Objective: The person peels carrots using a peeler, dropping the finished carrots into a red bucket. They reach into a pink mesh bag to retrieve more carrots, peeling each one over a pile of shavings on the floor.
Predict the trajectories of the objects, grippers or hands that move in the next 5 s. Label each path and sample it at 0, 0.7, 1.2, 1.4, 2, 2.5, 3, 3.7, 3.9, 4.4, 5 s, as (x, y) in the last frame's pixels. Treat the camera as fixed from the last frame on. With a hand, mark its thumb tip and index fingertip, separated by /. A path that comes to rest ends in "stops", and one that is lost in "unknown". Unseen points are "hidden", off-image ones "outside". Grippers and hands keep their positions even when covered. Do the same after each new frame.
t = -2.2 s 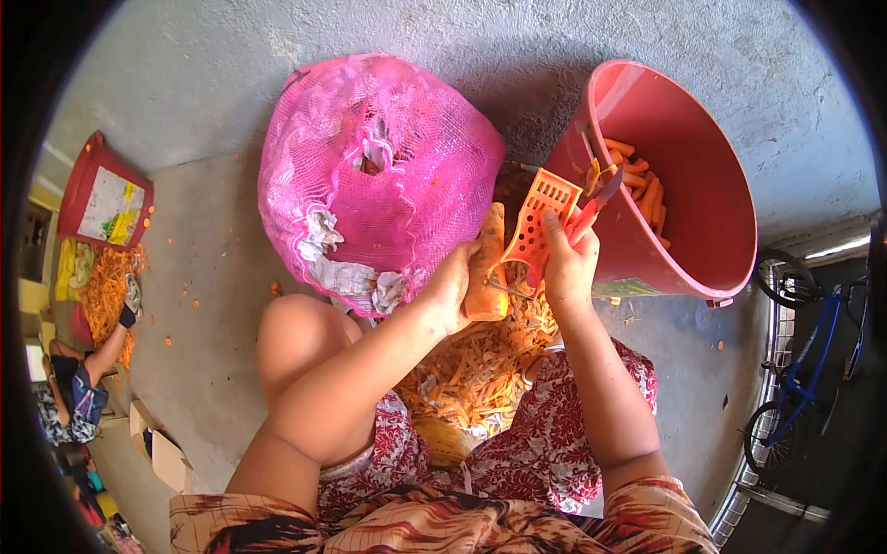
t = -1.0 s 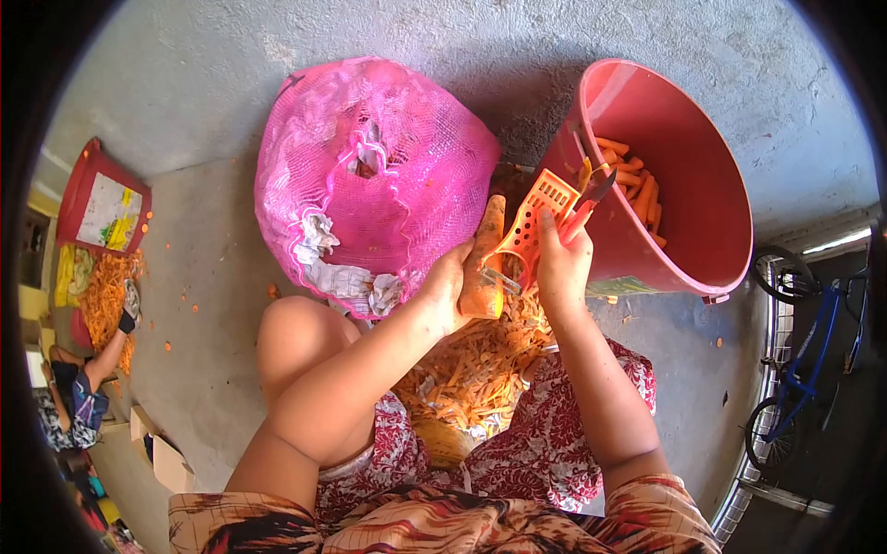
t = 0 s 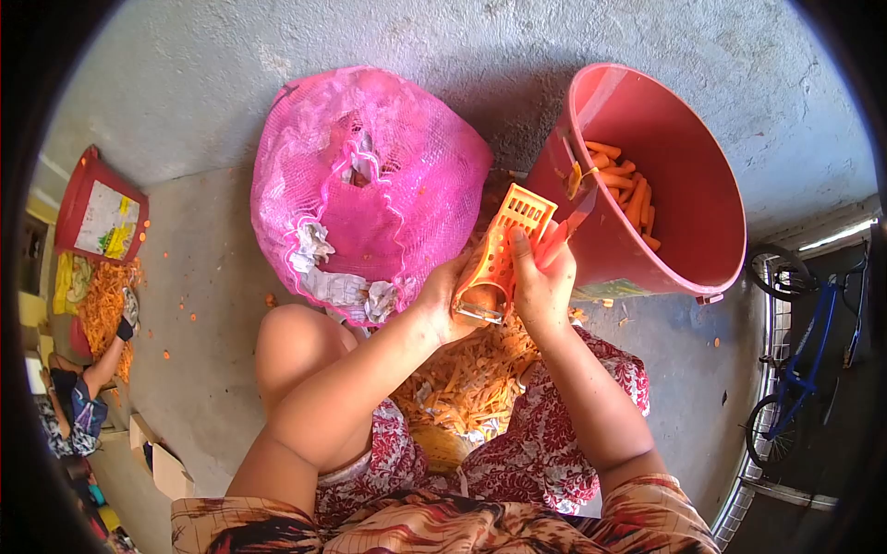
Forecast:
orange plastic peeler: (504, 249) (528, 242) (616, 207) (527, 244) (598, 207) (505, 260) (585, 218) (593, 210) (603, 212) (568, 251) (517, 309)
red-handled knife: (570, 226) (594, 235) (670, 222) (596, 250) (652, 210) (572, 248) (649, 224) (650, 213) (662, 217) (594, 241) (527, 285)
long tapered carrot: (475, 287) (480, 293) (491, 300) (479, 282) (501, 307) (478, 307) (488, 292) (503, 311) (504, 308) (468, 277) (469, 273)
left hand: (476, 250)/(506, 253) (476, 256)/(505, 269) (477, 268)/(505, 290) (473, 254)/(502, 265) (485, 273)/(511, 279) (476, 253)/(506, 260) (477, 264)/(505, 282) (491, 278)/(525, 301) (499, 277)/(522, 295) (483, 290)/(478, 266) (481, 286)/(467, 267)
right hand: (516, 232)/(517, 221) (549, 224)/(549, 217) (636, 200)/(637, 194) (539, 234)/(543, 229) (614, 200)/(617, 195) (512, 245)/(522, 233) (606, 209)/(607, 202) (611, 201)/(611, 201) (628, 201)/(631, 197) (571, 244)/(575, 240) (518, 301)/(515, 291)

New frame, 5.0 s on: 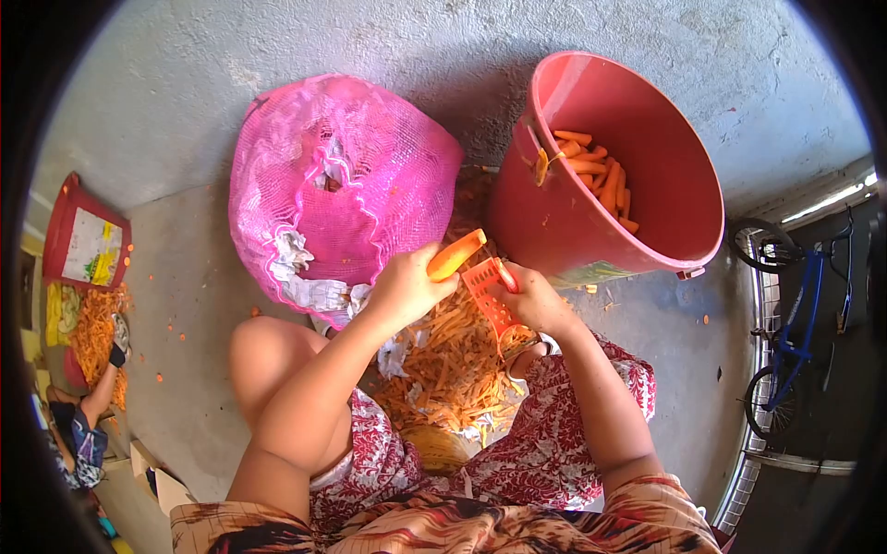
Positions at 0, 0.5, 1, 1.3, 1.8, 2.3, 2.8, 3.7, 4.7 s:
orange plastic peeler: (495, 298) (489, 310) (487, 243) (579, 199) (589, 200) (493, 235) (517, 219) (514, 205) (561, 229)
red-handled knife: (503, 273) (490, 284) (523, 242) (623, 203) (633, 203) (535, 212) (565, 204) (570, 195) (601, 223)
long tapered carrot: (443, 266) (445, 276) (443, 321) (451, 315) (452, 311) (420, 264) (434, 233) (444, 260) (440, 308)
left hand: (456, 277)/(441, 260) (467, 287)/(456, 270) (474, 312)/(471, 282) (458, 340)/(453, 293) (453, 338)/(457, 294) (397, 219)/(411, 235) (421, 229)/(428, 211) (425, 229)/(431, 236) (468, 304)/(465, 307)
right hand: (495, 290)/(491, 280) (495, 301)/(493, 294) (497, 232)/(507, 235) (593, 189)/(601, 189) (606, 186)/(608, 189) (505, 215)/(503, 209) (531, 203)/(528, 201) (514, 196)/(536, 180) (566, 221)/(578, 207)

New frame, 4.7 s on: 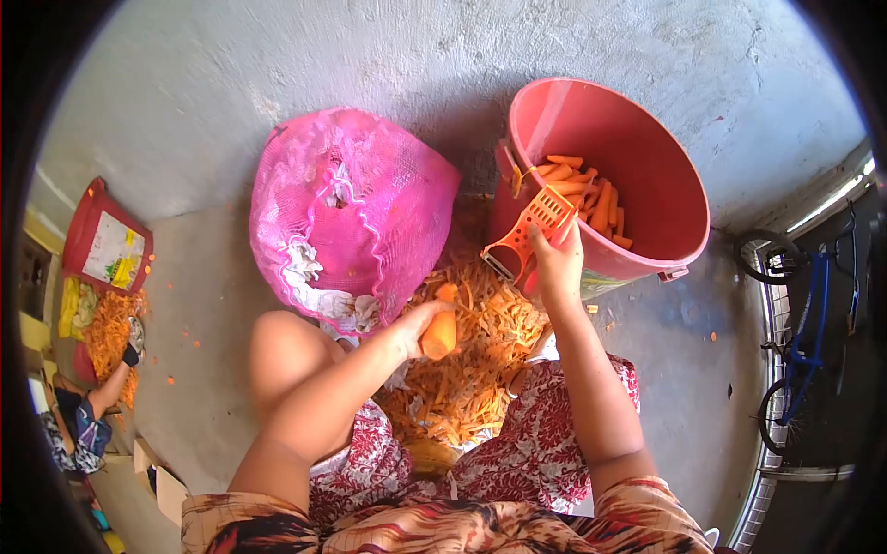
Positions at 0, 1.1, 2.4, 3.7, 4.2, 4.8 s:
orange plastic peeler: (531, 233) (494, 311) (465, 314) (481, 247) (446, 260) (471, 240)
red-handled knife: (567, 224) (486, 291) (449, 297) (521, 229) (479, 241) (516, 229)
long tapered carrot: (441, 324) (566, 171) stops
left hand: (455, 307)/(454, 312) (432, 196)/(409, 213) (358, 231)/(356, 229) (413, 269)/(440, 278) (434, 260)/(460, 256) (434, 275)/(461, 289)
right hand: (533, 224)/(547, 212) (504, 312)/(508, 296) (471, 309)/(473, 293) (495, 231)/(490, 226) (458, 242)/(459, 240) (488, 230)/(489, 223)

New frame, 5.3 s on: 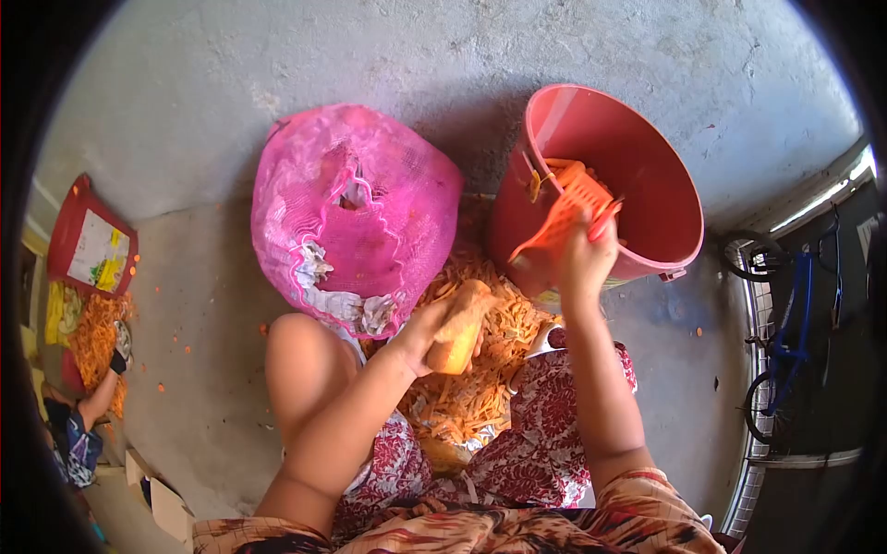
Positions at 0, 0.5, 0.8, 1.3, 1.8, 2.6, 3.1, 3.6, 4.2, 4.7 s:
orange plastic peeler: (561, 219) (576, 219) (497, 286) (494, 324) (516, 285) (482, 267) (478, 270) (559, 221) (474, 275) (540, 233)
red-handled knife: (607, 216) (616, 221) (501, 258) (478, 298) (522, 251) (523, 245) (523, 246) (598, 216) (512, 253) (584, 221)
short thick carrot: (459, 330) (466, 339) (450, 307) (448, 307) (434, 297) (461, 317) (456, 307) (472, 329) (465, 321) (474, 318)
left hand: (459, 293)/(486, 313) (471, 296)/(493, 326) (448, 273)/(469, 290) (449, 271)/(469, 289) (429, 265)/(451, 280) (460, 272)/(484, 277) (451, 265)/(478, 265) (469, 289)/(492, 304) (460, 267)/(485, 272) (469, 282)/(492, 294)
right hand: (583, 209)/(576, 210) (598, 210)/(595, 224) (515, 280)/(517, 270) (497, 314)/(509, 304) (527, 271)/(535, 272) (504, 240)/(505, 246) (491, 250)/(490, 250) (574, 209)/(568, 210) (484, 255)/(485, 254) (554, 217)/(548, 223)

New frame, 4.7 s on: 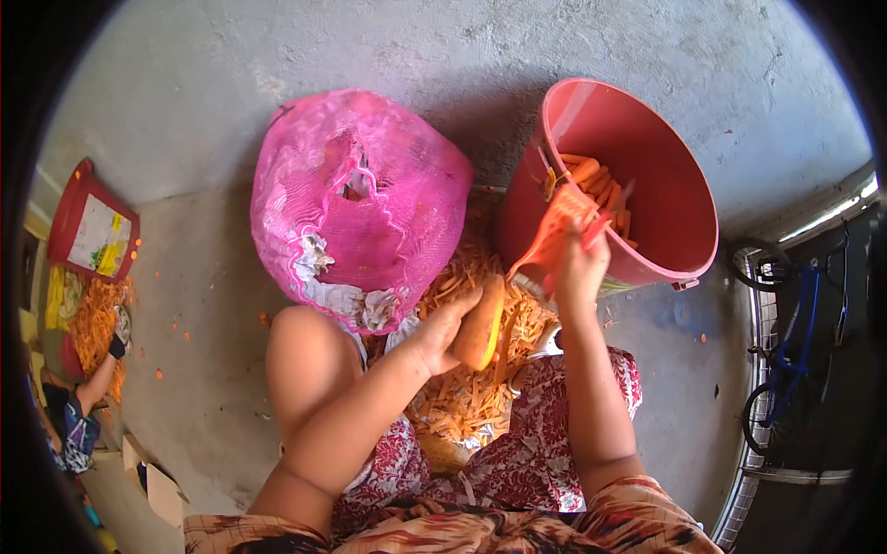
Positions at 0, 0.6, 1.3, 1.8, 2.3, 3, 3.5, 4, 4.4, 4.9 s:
orange plastic peeler: (554, 235) (497, 270) (488, 279) (503, 266) (493, 272) (498, 272) (548, 237) (540, 238) (507, 270) (518, 261)
red-handled knife: (601, 226) (541, 250) (533, 251) (560, 247) (542, 252) (548, 251) (593, 232) (589, 231) (558, 251) (564, 251)
short thick carrot: (480, 323) (480, 330) (474, 322) (467, 298) (476, 320) (479, 314) (490, 319) (483, 319) (477, 297) (488, 319)
left hand: (476, 285)/(499, 298) (474, 284)/(500, 299) (471, 275)/(496, 281) (457, 267)/(482, 269) (466, 270)/(493, 275) (470, 274)/(492, 268) (484, 283)/(502, 278) (481, 279)/(496, 271) (468, 261)/(495, 260) (480, 278)/(510, 284)
right hand: (570, 220)/(564, 226) (517, 249)/(512, 254) (507, 251)/(501, 254) (520, 247)/(517, 243) (513, 251)/(511, 251) (517, 249)/(510, 253) (567, 226)/(560, 228) (555, 230)/(549, 228) (522, 249)/(515, 248) (532, 246)/(528, 242)

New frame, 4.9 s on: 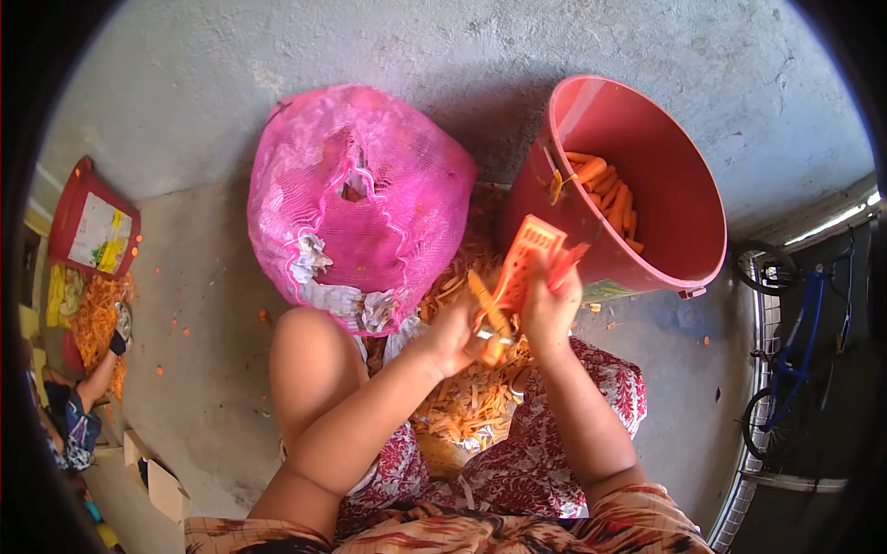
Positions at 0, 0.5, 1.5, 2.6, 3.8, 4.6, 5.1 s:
orange plastic peeler: (521, 270) (529, 273) (502, 284) (582, 247) (559, 252) (549, 255) (562, 245)
red-handled knife: (570, 260) (592, 255) (553, 261) (634, 243) (615, 245) (601, 240) (617, 244)
short thick carrot: (488, 330) (485, 329) (482, 335) (506, 348) (506, 348) (502, 348) (477, 307)
left hand: (481, 287)/(513, 293) (482, 281)/(518, 291) (477, 274)/(508, 281) (512, 303)/(532, 333) (516, 306)/(535, 334) (512, 305)/(528, 327) (496, 283)/(489, 278)
right hand: (536, 255)/(532, 251) (546, 254)/(539, 255) (516, 262)/(512, 258) (601, 235)/(596, 239) (583, 237)/(573, 237) (568, 236)/(563, 233) (586, 232)/(580, 236)

